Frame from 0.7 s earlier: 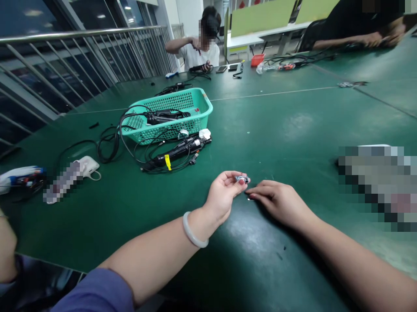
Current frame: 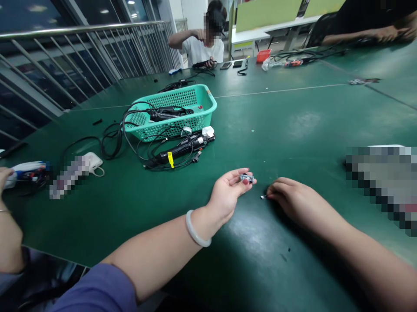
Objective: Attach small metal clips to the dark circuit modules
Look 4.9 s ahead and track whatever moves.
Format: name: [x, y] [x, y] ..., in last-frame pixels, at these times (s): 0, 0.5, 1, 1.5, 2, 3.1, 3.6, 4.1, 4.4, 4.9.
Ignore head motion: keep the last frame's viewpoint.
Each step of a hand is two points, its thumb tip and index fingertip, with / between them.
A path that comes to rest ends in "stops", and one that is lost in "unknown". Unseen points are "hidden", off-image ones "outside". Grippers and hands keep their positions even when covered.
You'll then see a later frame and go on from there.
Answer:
small dark circuit module: [248, 179] [260, 188] [260, 189] [259, 186] [256, 185] [188, 194] [189, 187] [250, 179] [252, 178] [258, 184]
small silver metal clip: [263, 197] [267, 188] [265, 189] hidden hidden hidden hidden [272, 194] stops
left hand: [255, 181]/[250, 172] [269, 195]/[262, 182] [269, 197]/[263, 183] [266, 193]/[260, 181] [263, 188]/[257, 175] [192, 196]/[193, 193] [195, 187]/[193, 183] [262, 177]/[260, 174] [259, 177]/[256, 174] [267, 190]/[263, 178]
right hand: [274, 192]/[272, 198] [273, 187]/[269, 191] [269, 188]/[266, 188] [273, 189]/[266, 181] [264, 189]/[261, 182] [265, 184]/[259, 186] [265, 185]/[259, 187] [272, 184]/[262, 184] [268, 194]/[260, 195] [275, 183]/[265, 182]

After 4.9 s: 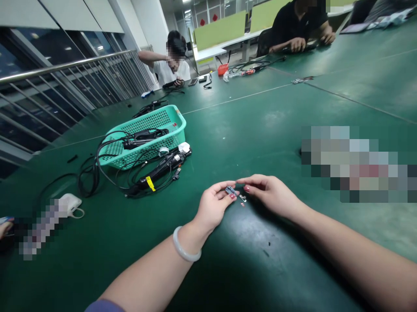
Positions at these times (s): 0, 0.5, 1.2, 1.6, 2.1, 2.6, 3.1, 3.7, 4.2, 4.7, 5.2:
left hand: [239, 195]/[235, 184] [241, 197]/[236, 183] [239, 195]/[235, 181] [241, 197]/[237, 182] [240, 196]/[236, 181] [239, 197]/[238, 182] [241, 197]/[238, 182] [233, 187]/[228, 182] [236, 187]/[231, 180] [249, 203]/[236, 190] [243, 197]/[232, 188]
right hand: [244, 187]/[237, 187] [239, 190]/[237, 192] [238, 190]/[236, 191] [240, 188]/[239, 191] [239, 187]/[239, 190] [235, 190]/[239, 190] [237, 188]/[239, 190] [243, 195]/[242, 194] [244, 190]/[247, 195] [240, 190]/[244, 196] [242, 184]/[245, 193]

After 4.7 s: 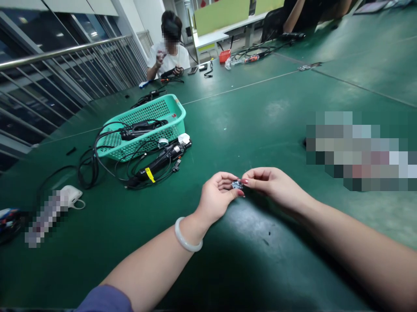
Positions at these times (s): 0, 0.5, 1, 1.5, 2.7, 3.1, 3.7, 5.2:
small dark circuit module: [237, 185] [238, 184] [230, 176] [231, 178] [244, 191] [244, 192] [246, 196] [247, 197]
tiny metal contact clip: [243, 195] [243, 195] [243, 195] hidden [247, 187] hidden hidden hidden
left hand: [249, 193]/[237, 180] [243, 186]/[233, 178] [236, 178]/[227, 173] [239, 180]/[229, 174] [249, 191]/[243, 186] [245, 190]/[244, 187] [254, 197]/[246, 191] [252, 197]/[253, 197]
right hand: [241, 180]/[244, 186] [243, 174]/[246, 183] [245, 191]/[245, 196] [241, 188]/[245, 193] [252, 180]/[248, 189] [255, 183]/[244, 190] [250, 187]/[244, 191] [256, 190]/[249, 198]

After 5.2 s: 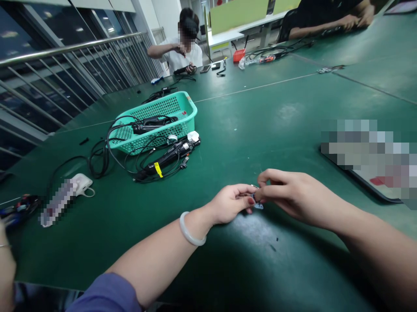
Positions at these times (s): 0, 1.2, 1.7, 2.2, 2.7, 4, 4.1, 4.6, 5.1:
small dark circuit module: [256, 200] [247, 186] [245, 186] [236, 176] [241, 179] [246, 185] [246, 184] [245, 186] [243, 180]
left hand: [263, 201]/[262, 201] [259, 194]/[246, 183] [259, 195]/[241, 183] [242, 176]/[233, 174] [249, 184]/[237, 177] [257, 193]/[239, 185] [258, 193]/[239, 184] [259, 196]/[239, 184] [249, 183]/[237, 180]
right hand: [267, 194]/[258, 201] [257, 184]/[260, 190] [254, 183]/[254, 188] [259, 184]/[258, 183] [264, 182]/[259, 184] [258, 187]/[258, 189] [259, 187]/[257, 189] [256, 187]/[254, 189] [258, 183]/[257, 182]

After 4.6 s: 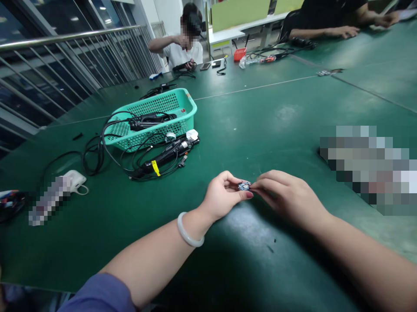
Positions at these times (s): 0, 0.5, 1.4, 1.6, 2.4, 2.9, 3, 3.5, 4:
small dark circuit module: [244, 186] [242, 180] [244, 182] [244, 184] [245, 187] [245, 183] [244, 182] [206, 185] [175, 197]
left hand: [258, 196]/[238, 184] [249, 183]/[236, 179] [252, 187]/[238, 180] [254, 190]/[239, 181] [258, 195]/[242, 184] [253, 188]/[241, 179] [249, 183]/[241, 178] [208, 184]/[208, 179] [179, 199]/[180, 194]
right hand: [256, 188]/[253, 189] [257, 183]/[256, 182] [257, 182]/[253, 185] [257, 181]/[256, 186] [255, 183]/[252, 187] [253, 185]/[247, 181] [250, 184]/[246, 180] [249, 183]/[246, 175] [253, 177]/[249, 171]

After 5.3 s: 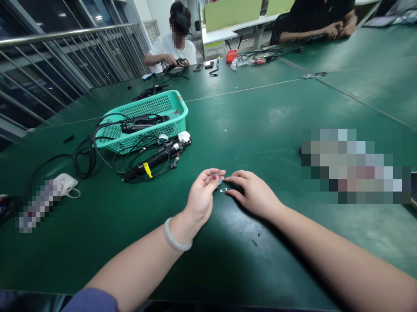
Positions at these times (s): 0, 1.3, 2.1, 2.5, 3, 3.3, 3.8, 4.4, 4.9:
small dark circuit module: [217, 178] [226, 185] [228, 186] [228, 186] [225, 185] [225, 186] [226, 185] [219, 183] [215, 180]
small silver metal clip: [223, 190] [230, 186] hidden hidden hidden hidden hidden [234, 184] [234, 184]
left hand: [218, 175]/[217, 173] [231, 192]/[230, 175] [233, 193]/[232, 176] [233, 193]/[232, 177] [230, 191]/[229, 178] [231, 191]/[228, 178] [232, 193]/[230, 178] [226, 187]/[221, 179] [217, 180]/[214, 176]
right hand: [229, 190]/[224, 181] [232, 184]/[231, 185] [234, 182]/[234, 186] [232, 182]/[233, 187] [230, 184]/[231, 187] [231, 184]/[231, 188] [232, 184]/[232, 187] [239, 178]/[236, 180] [228, 186]/[227, 189]

